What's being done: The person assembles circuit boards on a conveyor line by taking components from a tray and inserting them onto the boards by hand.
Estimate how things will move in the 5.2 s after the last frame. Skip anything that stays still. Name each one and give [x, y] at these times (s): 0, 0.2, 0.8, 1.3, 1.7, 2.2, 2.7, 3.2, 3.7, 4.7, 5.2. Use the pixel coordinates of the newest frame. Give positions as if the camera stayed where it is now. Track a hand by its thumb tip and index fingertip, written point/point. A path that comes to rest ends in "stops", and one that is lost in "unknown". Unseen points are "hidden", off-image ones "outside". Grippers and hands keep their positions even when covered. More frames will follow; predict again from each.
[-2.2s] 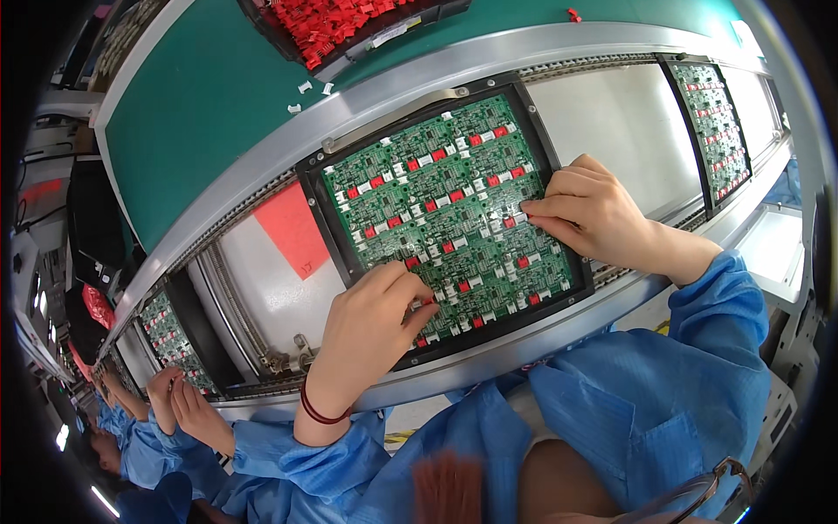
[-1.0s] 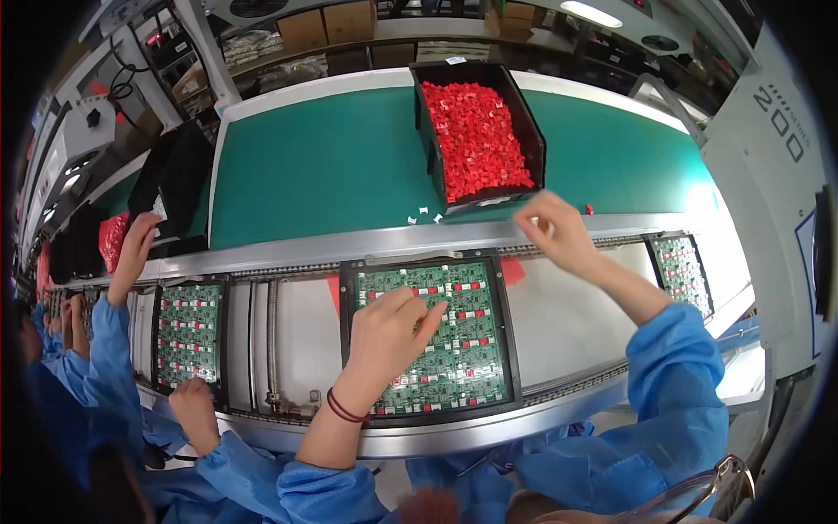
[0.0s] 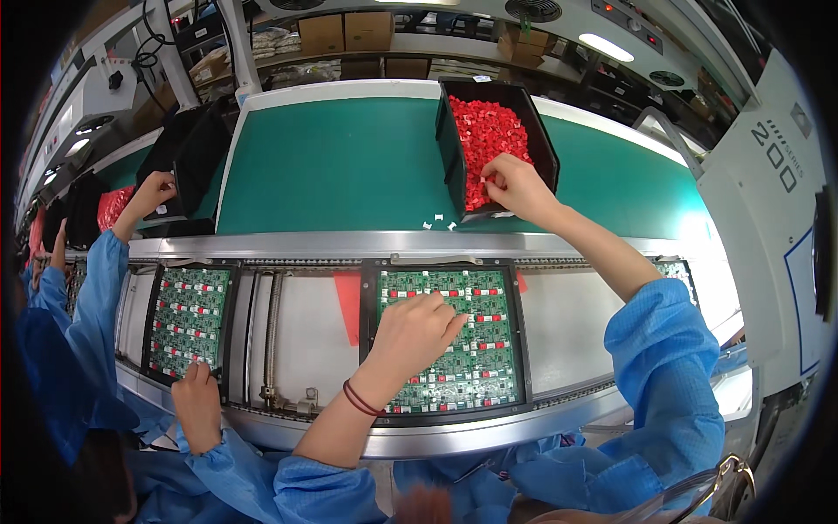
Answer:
small red connector: hidden hidden [446, 276] [409, 262] [421, 273] [438, 288] hidden hidden hidden [465, 318] [467, 337]
small red connector: hidden hidden [429, 215] hidden hidden hidden [537, 314] [526, 330] [522, 328] [513, 323] [527, 328]
left hand: [463, 320]/[439, 328] [462, 309]/[449, 313] [435, 277]/[448, 270] [400, 264]/[414, 263] [399, 260]/[410, 260] [426, 291]/[434, 286] [435, 293]/[438, 288] [444, 312]/[441, 304] [465, 308]/[461, 302] [458, 324]/[459, 312] [458, 342]/[461, 334]
right hand: [490, 187]/[487, 179] [488, 198]/[485, 188] [457, 284]/[445, 269] [433, 219]/[423, 210] [423, 215]/[423, 212] [441, 250]/[435, 241] [540, 324]/[532, 309] [534, 334]/[534, 326] [537, 333]/[535, 327] [513, 343]/[513, 334] [522, 344]/[513, 334]

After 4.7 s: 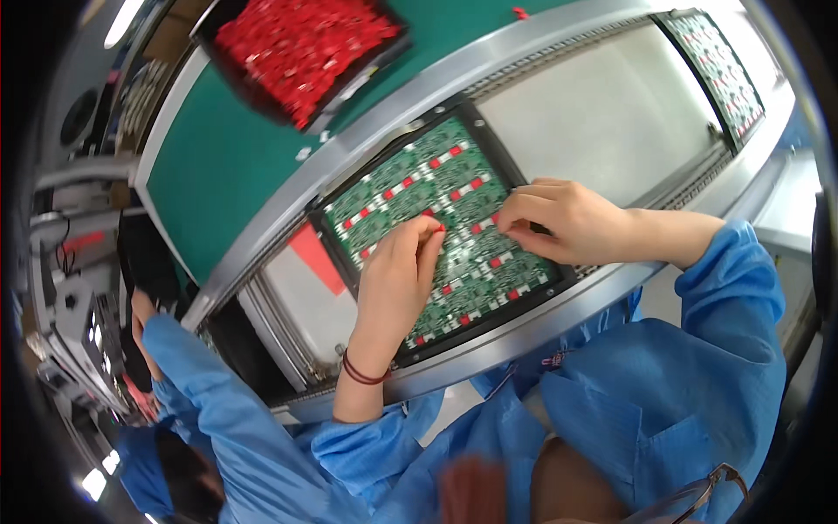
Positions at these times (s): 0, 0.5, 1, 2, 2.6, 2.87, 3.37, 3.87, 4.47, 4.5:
small red connector: [441, 228] [461, 243] [464, 240] [451, 252] stops
small red connector: [496, 219] [520, 218] [520, 226] [512, 254] [513, 256] [513, 256] [509, 267] hidden hidden hidden
small red connector: hidden hidden hidden hidden hidden hidden [353, 283] [352, 261] [349, 219] [349, 215]
left hand: [436, 240]/[428, 227] [454, 254]/[449, 246] [461, 254]/[454, 246] [446, 261]/[439, 257] [409, 270]/[397, 236] [371, 283]/[366, 252] [338, 269]/[355, 262] [338, 259]/[357, 241] [328, 204]/[350, 197] [329, 203]/[350, 193]
right hand: [517, 235]/[509, 227] [528, 233]/[509, 227] [521, 246]/[511, 224] [523, 260]/[520, 250] [524, 259]/[523, 248] [526, 260]/[525, 248] [524, 272]/[522, 258] [517, 195]/[557, 190] [479, 122]/[462, 112] [451, 114]/[436, 106]

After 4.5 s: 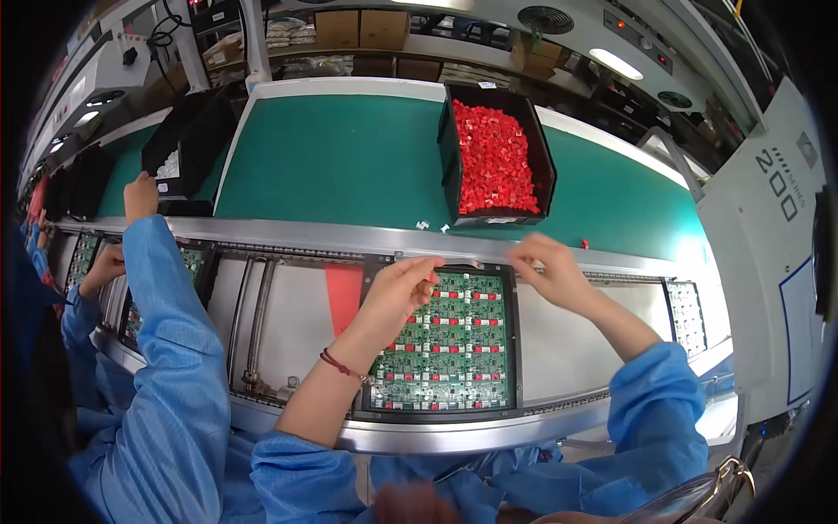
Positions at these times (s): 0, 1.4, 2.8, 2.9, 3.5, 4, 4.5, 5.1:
small red connector: [432, 278] hidden [460, 379] stops
small red connector: hidden hidden [504, 367] [508, 366] [496, 405] [498, 407] hidden hidden
small red connector: hidden hidden hidden hidden hidden [425, 335] [441, 365] [461, 401]
left hand: [429, 261]/[442, 266] [418, 259]/[426, 261] [450, 385]/[453, 376] [448, 386]/[452, 376] [451, 384]/[453, 377] [431, 341]/[437, 335] [443, 387]/[446, 379] [452, 398]/[452, 398]
right hand: [520, 268]/[514, 259] [486, 191]/[485, 185] [510, 372]/[511, 364] [514, 371]/[516, 363] [508, 410]/[513, 404] [506, 409]/[515, 405] [486, 409]/[485, 395] [461, 407]/[465, 394]

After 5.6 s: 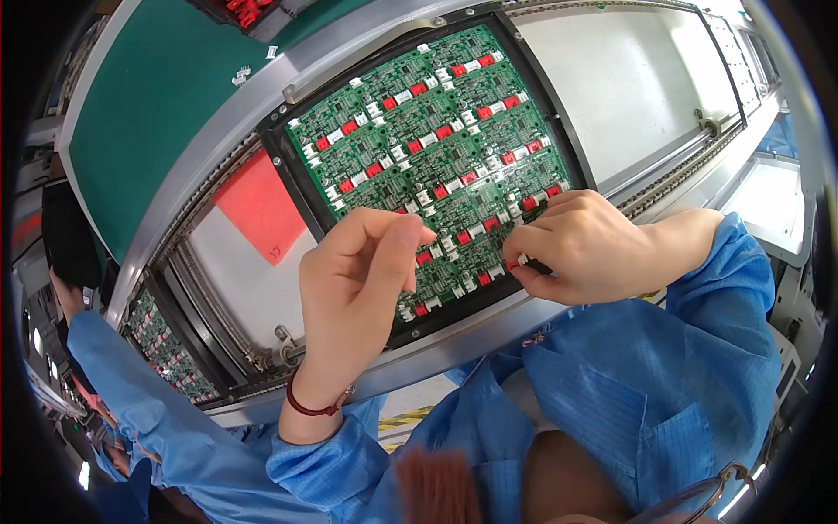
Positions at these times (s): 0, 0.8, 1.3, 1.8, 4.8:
left hand: [407, 225]/[424, 236] [398, 239]/[407, 248] [386, 226]/[394, 240] [387, 233]/[367, 247] unknown
right hand: [528, 267]/[527, 260] [526, 269]/[526, 261] [530, 256]/[533, 240] [392, 53]/[401, 40] [493, 267]/[457, 253]

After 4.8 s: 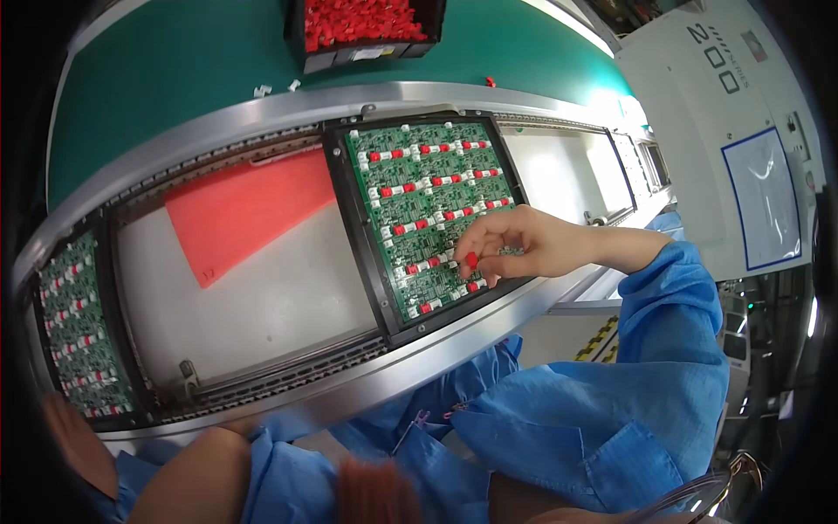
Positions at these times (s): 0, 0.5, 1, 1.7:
small red connector: [470, 261] [461, 269] [464, 225] hidden
right hand: [487, 272]/[459, 261] [475, 278]/[452, 264] [464, 245]/[451, 226] [466, 289]/[461, 268]

